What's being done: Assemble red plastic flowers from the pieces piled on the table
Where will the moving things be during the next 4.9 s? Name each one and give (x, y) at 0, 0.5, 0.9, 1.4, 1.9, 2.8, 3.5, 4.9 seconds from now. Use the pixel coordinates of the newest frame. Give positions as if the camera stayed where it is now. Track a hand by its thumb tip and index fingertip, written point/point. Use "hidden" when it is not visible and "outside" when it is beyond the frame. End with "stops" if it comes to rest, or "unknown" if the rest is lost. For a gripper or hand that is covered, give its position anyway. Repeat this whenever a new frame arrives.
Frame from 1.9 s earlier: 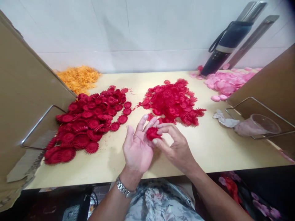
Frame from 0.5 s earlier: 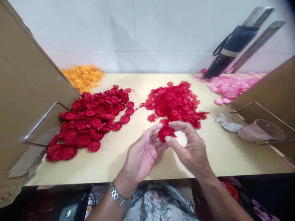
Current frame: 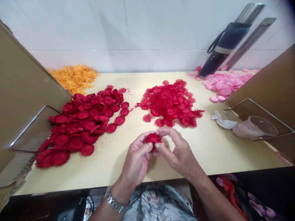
stack of red plastic flower pieces: (153, 141) (145, 145) (156, 144) (151, 144) (150, 146) (157, 144) (152, 140) (159, 143)
left hand: (156, 143)/(158, 133) (152, 139)/(152, 140) (156, 142)/(162, 137) (155, 143)/(154, 137) (156, 145)/(155, 143) (159, 141)/(154, 142) (157, 139)/(154, 133) (173, 143)/(168, 144)
right hand: (158, 143)/(156, 134) (160, 144)/(160, 140) (154, 144)/(159, 145) (160, 140)/(154, 139) (159, 144)/(158, 141) (170, 137)/(175, 149) (178, 133)/(177, 141) (174, 141)/(180, 151)

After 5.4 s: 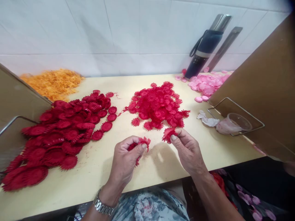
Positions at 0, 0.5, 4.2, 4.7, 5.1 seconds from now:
stack of red plastic flower pieces: (138, 145) (151, 146) (135, 156) (157, 158) (152, 152)
small red spiky flower piece: hidden (153, 164) hidden (201, 156) (194, 141)
left hand: (147, 143)/(143, 146) (162, 142)/(162, 140) (139, 152)/(136, 153) (160, 157)/(159, 156) (156, 150)/(156, 147)
right hand: (170, 137)/(169, 138) (167, 139)/(171, 148) unknown

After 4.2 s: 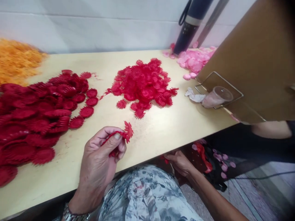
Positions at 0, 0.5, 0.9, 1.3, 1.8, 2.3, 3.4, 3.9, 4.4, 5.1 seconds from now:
stack of red plastic flower pieces: (119, 138) (144, 135) (138, 131) (134, 139) (130, 130) (133, 131) (135, 132) (135, 130) (136, 130) (133, 110)
small red spiky flower piece: hidden (188, 130) (181, 116) stops
left hand: (123, 133)/(120, 134) (147, 134)/(146, 133) (142, 128)/(142, 125) (141, 134)/(144, 135) (137, 125)/(136, 130) (143, 128)/(140, 126) (142, 129)/(138, 136) (141, 126)/(136, 132) (142, 126)/(143, 125) (142, 109)/(140, 107)

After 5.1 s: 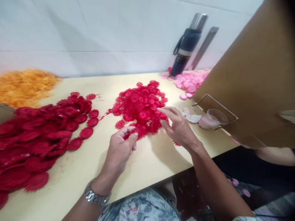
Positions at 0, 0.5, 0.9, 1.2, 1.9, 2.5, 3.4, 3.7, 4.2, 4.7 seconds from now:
stack of red plastic flower pieces: (130, 134) (125, 139) (144, 148) (142, 152) (143, 153) (142, 148) (139, 148) (140, 147) (118, 137) (116, 148)
small red spiky flower piece: (177, 143) (181, 135) (162, 146) (159, 149) hidden hidden hidden hidden hidden hidden
left hand: (138, 134)/(137, 131) (140, 135)/(139, 133) (157, 144)/(157, 150) (152, 148)/(152, 153) (148, 146)/(145, 149) (149, 145)/(148, 145) (146, 145)/(145, 144) (147, 144)/(145, 148) (132, 132)/(128, 124) (126, 143)/(122, 141)
right hand: (164, 119)/(158, 113) (182, 137)/(177, 138) (164, 145)/(159, 139) (154, 153)/(155, 148) (163, 130)/(160, 135) (150, 145)/(152, 152) (147, 146)/(148, 147) (154, 138)/(154, 150) (156, 125)/(153, 113) (134, 121)/(128, 111)

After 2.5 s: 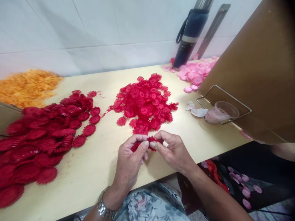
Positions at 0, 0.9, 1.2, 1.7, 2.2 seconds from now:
stack of red plastic flower pieces: (143, 145) (140, 145) (141, 144) (119, 134) (116, 145)
left hand: (149, 142)/(149, 141) (147, 142)/(146, 141) (148, 140)/(146, 144) (132, 128)/(128, 120) (126, 140)/(122, 138)
right hand: (151, 142)/(154, 148) (148, 143)/(149, 144) (155, 135)/(156, 147) (158, 121)/(154, 108) (135, 117)/(129, 107)

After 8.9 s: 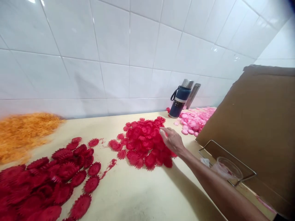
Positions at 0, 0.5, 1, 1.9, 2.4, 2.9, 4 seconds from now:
right hand: (160, 130)/(158, 127) (155, 122)/(156, 119) unknown

